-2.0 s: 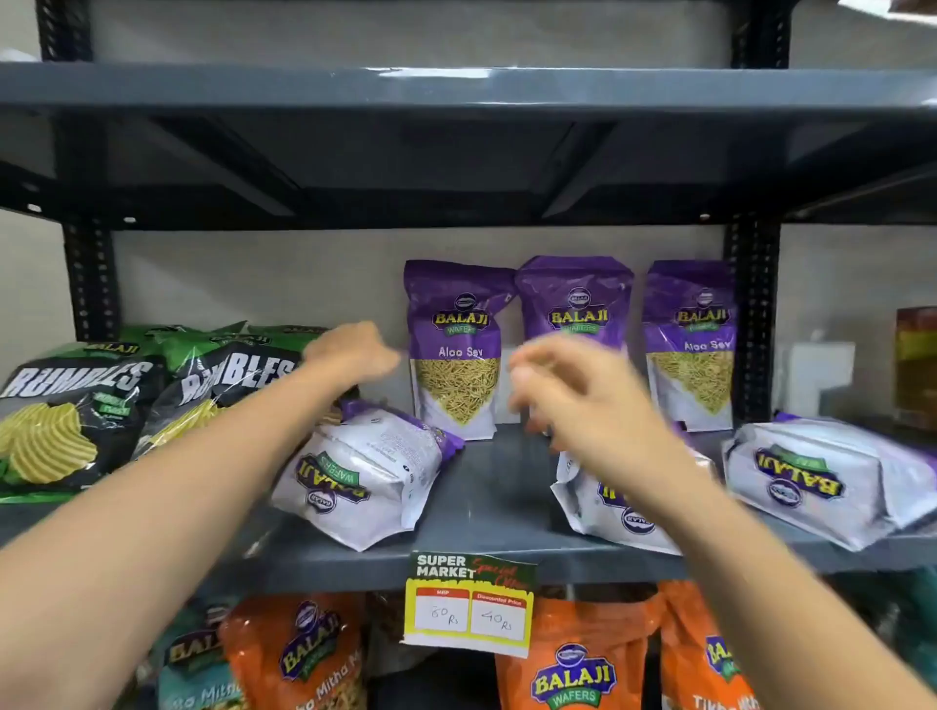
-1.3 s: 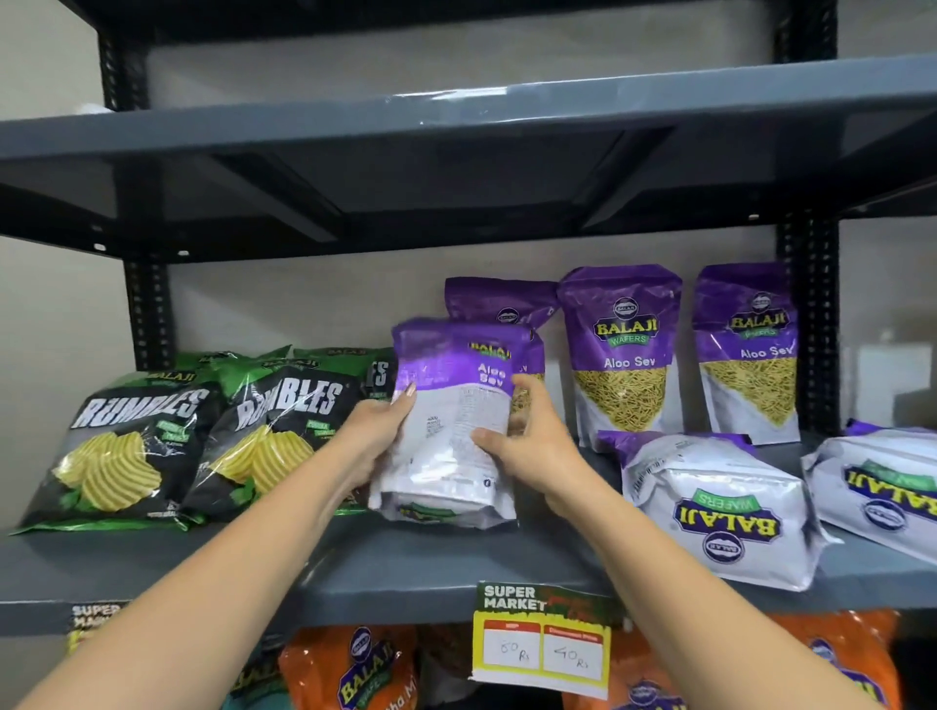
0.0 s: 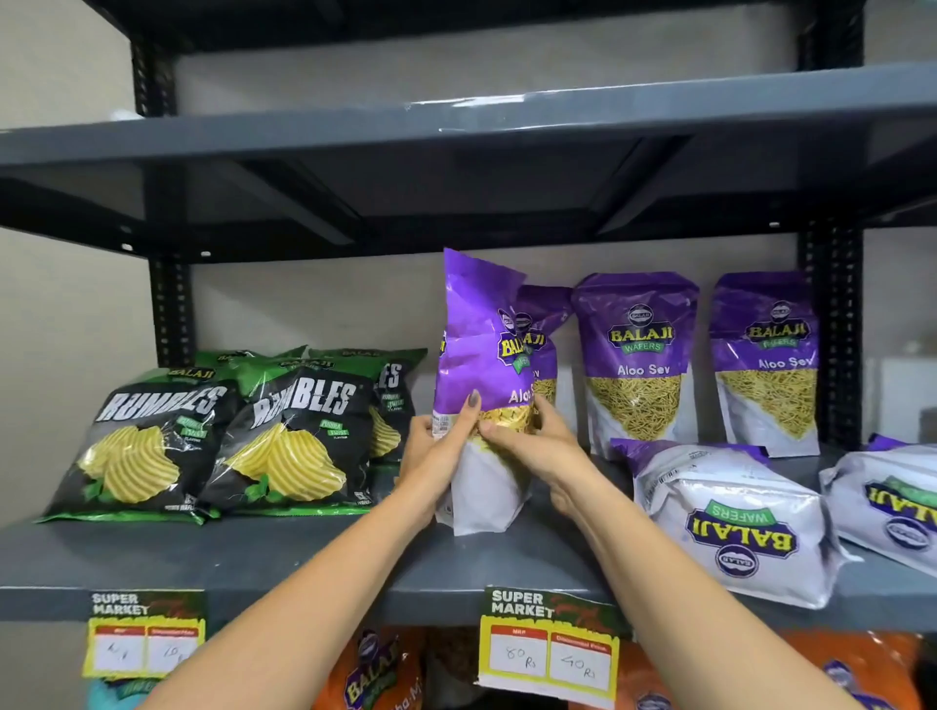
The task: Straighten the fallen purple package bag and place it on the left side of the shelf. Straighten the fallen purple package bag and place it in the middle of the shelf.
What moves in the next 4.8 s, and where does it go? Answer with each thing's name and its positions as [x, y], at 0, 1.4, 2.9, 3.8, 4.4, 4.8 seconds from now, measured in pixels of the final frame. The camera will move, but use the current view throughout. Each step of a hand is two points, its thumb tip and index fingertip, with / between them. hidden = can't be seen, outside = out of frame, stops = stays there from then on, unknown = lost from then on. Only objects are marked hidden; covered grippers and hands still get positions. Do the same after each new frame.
purple Balaji Aloo Sev bag: [486, 395] [441, 411] stops
purple Balaji Aloo Sev bag: [729, 515] [729, 515] [636, 387] [651, 381] [647, 389] [646, 391]
left hand: [483, 388]/[465, 424] [376, 382]/[389, 409] [659, 458]/[573, 353] [690, 421]/[634, 409] [612, 374]/[600, 410] [571, 372]/[598, 415]
right hand: [465, 420]/[513, 392] [438, 452]/[495, 433] [663, 428]/[708, 364] [702, 412]/[707, 391] [690, 381]/[677, 397] [683, 401]/[696, 410]

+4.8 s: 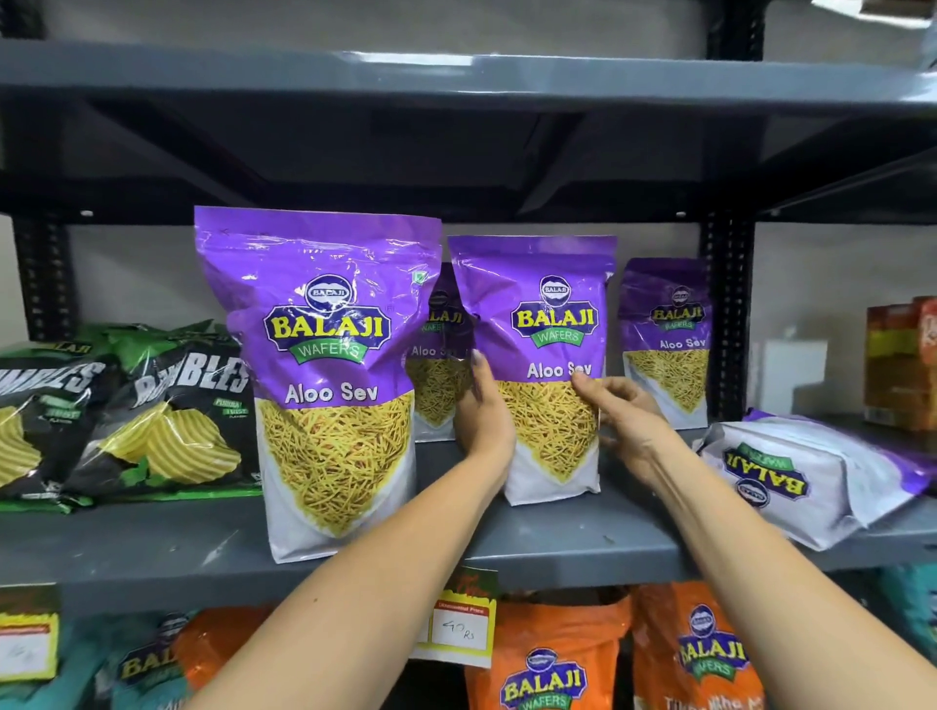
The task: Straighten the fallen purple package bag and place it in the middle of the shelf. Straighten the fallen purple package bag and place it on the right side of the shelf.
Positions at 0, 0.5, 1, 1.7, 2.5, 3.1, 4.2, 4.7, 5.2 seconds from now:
purple Balaji Aloo Sev bag: [805, 474] [805, 474] [805, 474] [793, 472] [732, 368] [732, 359] [761, 361] [744, 362] [767, 367]
left hand: [471, 350]/[503, 392] [464, 354]/[506, 394] [471, 365]/[472, 370] [730, 397]/[709, 398] [739, 405]/[639, 343] [762, 427]/[654, 355] [781, 386]/[716, 392] [685, 374]/[692, 388] [700, 382]/[713, 408]
right hand: [574, 378]/[590, 387] [583, 391]/[604, 400] [584, 392]/[603, 404] [854, 426]/[878, 483] [774, 400]/[804, 333] [788, 395]/[813, 367] [775, 412]/[738, 376] [801, 390]/[759, 396] [832, 406]/[794, 399]

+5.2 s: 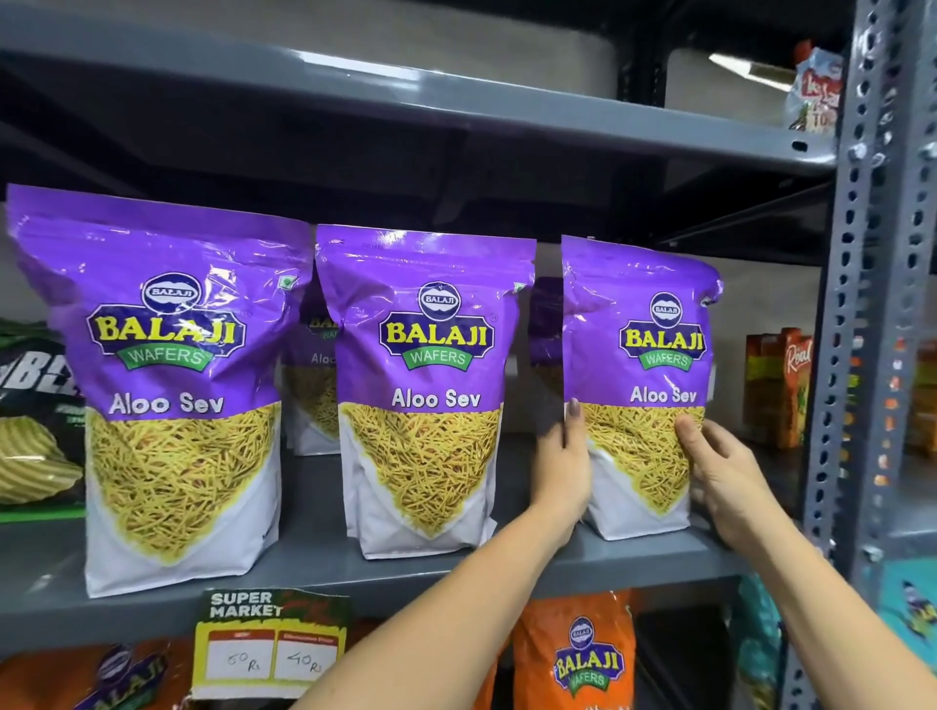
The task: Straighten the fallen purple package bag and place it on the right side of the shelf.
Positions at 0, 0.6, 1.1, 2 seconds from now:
left hand: [575, 401]/[592, 426] [556, 500]/[478, 437] [421, 429]/[354, 405] [80, 401]/[86, 407]
right hand: [682, 428]/[663, 419] [748, 459]/[773, 436] [459, 502]/[490, 419] [217, 492]/[279, 406]

